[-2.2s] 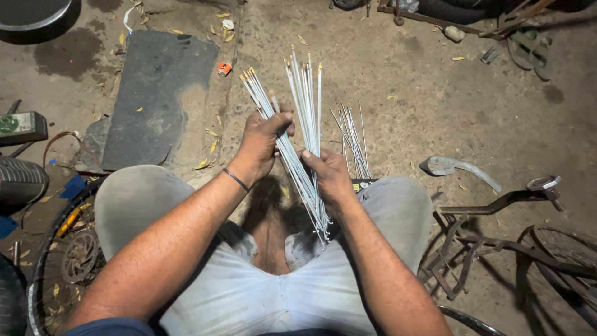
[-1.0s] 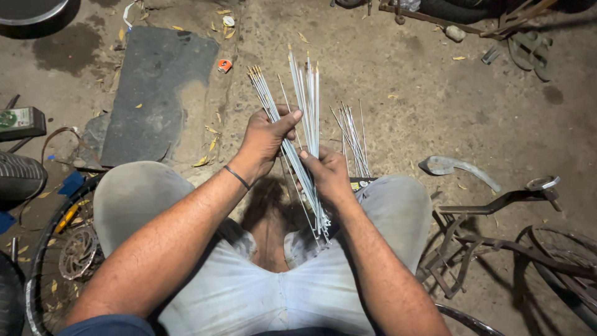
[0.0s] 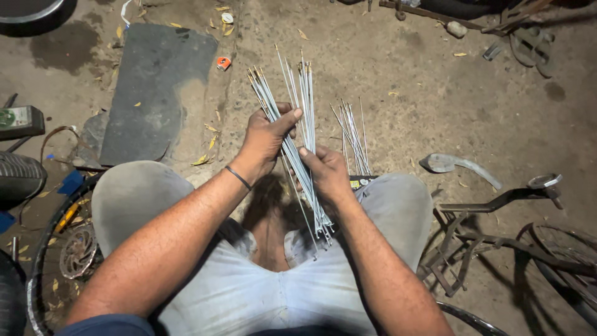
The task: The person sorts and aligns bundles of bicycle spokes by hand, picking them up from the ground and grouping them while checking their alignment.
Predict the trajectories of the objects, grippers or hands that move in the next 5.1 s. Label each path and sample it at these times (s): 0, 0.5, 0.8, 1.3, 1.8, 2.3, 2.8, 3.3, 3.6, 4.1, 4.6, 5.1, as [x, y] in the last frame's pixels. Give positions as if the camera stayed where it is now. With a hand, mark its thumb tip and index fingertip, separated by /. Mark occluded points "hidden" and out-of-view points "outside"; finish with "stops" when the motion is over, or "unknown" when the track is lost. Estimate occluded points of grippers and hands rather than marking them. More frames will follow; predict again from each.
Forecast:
bundle of brass-tipped spokes: [286, 145] [284, 146] [284, 146] [280, 139] stops
bundle of silver spokes: [310, 140] [307, 142] [310, 142] [324, 140] [327, 132] [306, 137] [310, 145] [310, 142] [306, 144] [312, 142] stops
left hand: [297, 115]/[291, 111] [296, 114]/[288, 115] [293, 115]/[286, 115] [272, 105]/[283, 118] [299, 114]/[290, 120] [305, 122]/[293, 120] [299, 117]/[293, 123] [294, 112]/[291, 114] [297, 114]/[293, 116] [293, 114]/[292, 116] [292, 113]/[291, 116] [285, 104]/[283, 121]
right hand: [303, 152]/[296, 156] [301, 153]/[294, 149] [305, 149]/[295, 148] [318, 138]/[306, 144] [325, 139]/[318, 144] [306, 147]/[301, 152] [305, 151]/[308, 156] [308, 148]/[302, 151] [305, 151]/[300, 153] [309, 149]/[307, 153] stops

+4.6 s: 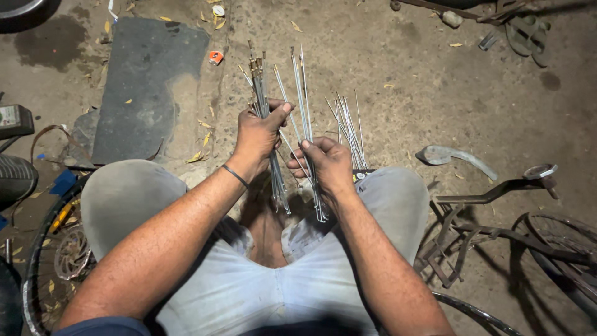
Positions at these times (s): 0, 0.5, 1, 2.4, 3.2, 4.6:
bundle of brass-tipped spokes: [270, 135] [271, 134] [270, 135] [281, 151] [267, 131] [245, 119]
bundle of silver spokes: [309, 137] [309, 136] [300, 138] [313, 131] [305, 113] [489, 110]
left hand: [287, 107]/[286, 110] [279, 97]/[278, 115] [291, 107]/[283, 108] [290, 114]/[290, 118] [285, 96]/[286, 103] [265, 94]/[263, 97]
right hand: [305, 142]/[302, 146] [306, 142]/[303, 145] [299, 146]/[296, 149] [313, 132]/[304, 132] [305, 132]/[305, 138] [486, 108]/[488, 115]

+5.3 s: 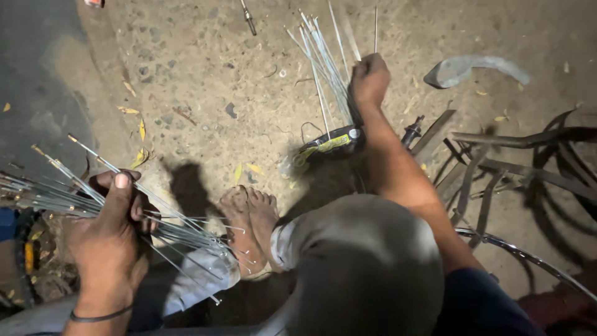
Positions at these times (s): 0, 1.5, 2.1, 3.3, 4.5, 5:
bundle of brass-tipped spokes: [121, 207] [122, 203] [122, 206] [147, 175] [121, 179] [97, 171]
loose bunch of silver spokes: [326, 73] [323, 49] [312, 72] [244, 133] stops
left hand: [124, 177]/[128, 181] [142, 174]/[142, 175] [138, 175]/[145, 179] [173, 161]/[171, 150] [120, 139]/[122, 147] [85, 135]/[101, 141]
right hand: [362, 63]/[364, 62] [334, 60]/[339, 57] [309, 84]/[317, 82] [189, 171]/[193, 177] [217, 152]/[198, 171] [234, 169]/[224, 160]

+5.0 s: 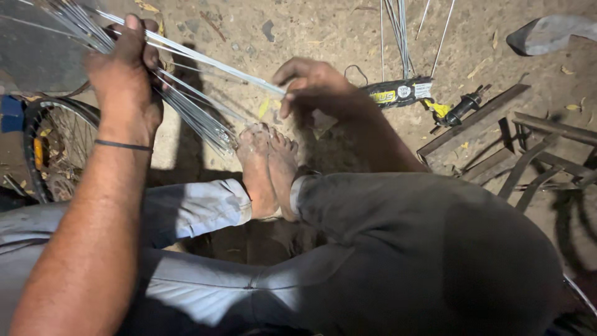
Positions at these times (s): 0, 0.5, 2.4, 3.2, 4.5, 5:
bundle of brass-tipped spokes: [145, 65] [131, 61] [204, 67] [202, 60] [301, 95] [269, 38]
loose bunch of silver spokes: [400, 33] [400, 33] [400, 33] [451, 29] [427, 40] [427, 40]
left hand: [134, 18]/[150, 31] [146, 24]/[155, 31] [224, 68]/[231, 63] [228, 65]/[231, 64] [341, 76]/[323, 78] [305, 29]/[298, 59]
right hand: [293, 96]/[281, 84] [351, 41]/[353, 34] [478, 12]/[492, 5] [405, 31]/[426, 2] [273, 80]/[276, 56] [281, 113]/[283, 86]

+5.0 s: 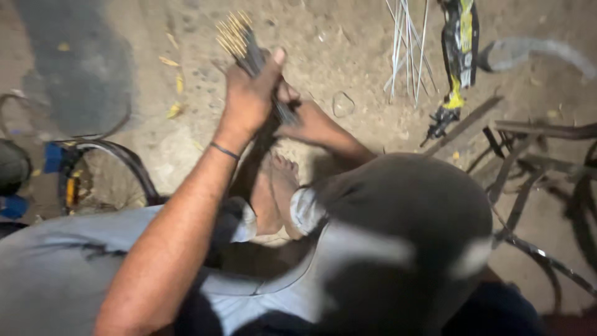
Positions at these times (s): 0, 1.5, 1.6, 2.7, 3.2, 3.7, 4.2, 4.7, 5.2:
bundle of brass-tipped spokes: [261, 73] [307, 229] [304, 231] [292, 246] [259, 190] [272, 180] [233, 156] [213, 171] [212, 168]
bundle of silver spokes: hidden hidden hidden hidden hidden hidden [303, 214] [292, 123] [289, 168]
left hand: [282, 60]/[281, 83] [303, 252]/[296, 252] [307, 259]/[301, 257] [315, 243]/[313, 227] [240, 174]/[250, 149] [243, 145]/[244, 146] [210, 120]/[222, 127] [213, 103]/[223, 111] [227, 142]/[247, 143]
right hand: [277, 134]/[279, 112] [376, 233]/[380, 217] [375, 233]/[375, 215] [310, 322]/[292, 290] [265, 221]/[266, 222] [272, 199]/[263, 189] [303, 170]/[293, 167] [284, 99]/[289, 99] [282, 65]/[277, 82]

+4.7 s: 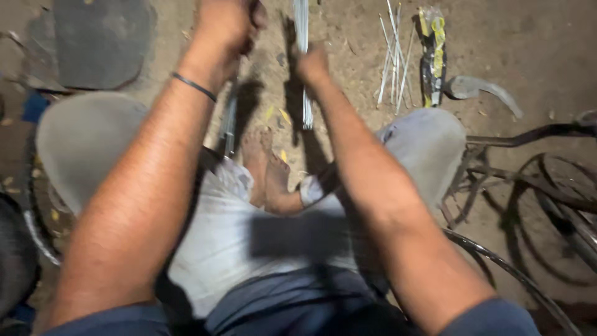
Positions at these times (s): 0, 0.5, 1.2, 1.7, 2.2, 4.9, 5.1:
bundle of brass-tipped spokes: [235, 65] [259, 25] [270, 37] [265, 46] [261, 48] hidden hidden
bundle of silver spokes: [304, 51] [293, 95] [293, 95] [293, 95] [293, 95] [300, 98] [299, 92]
left hand: outside/[262, 6] outside/[292, 11] [309, 23]/[308, 28] [307, 43]/[302, 33] [304, 45]/[301, 36] unknown
right hand: [294, 43]/[296, 47] [303, 3]/[295, 20] [342, 18]/[341, 20] [340, 25]/[337, 14] [332, 32]/[328, 27] [278, 116]/[279, 111] [273, 76]/[274, 71]

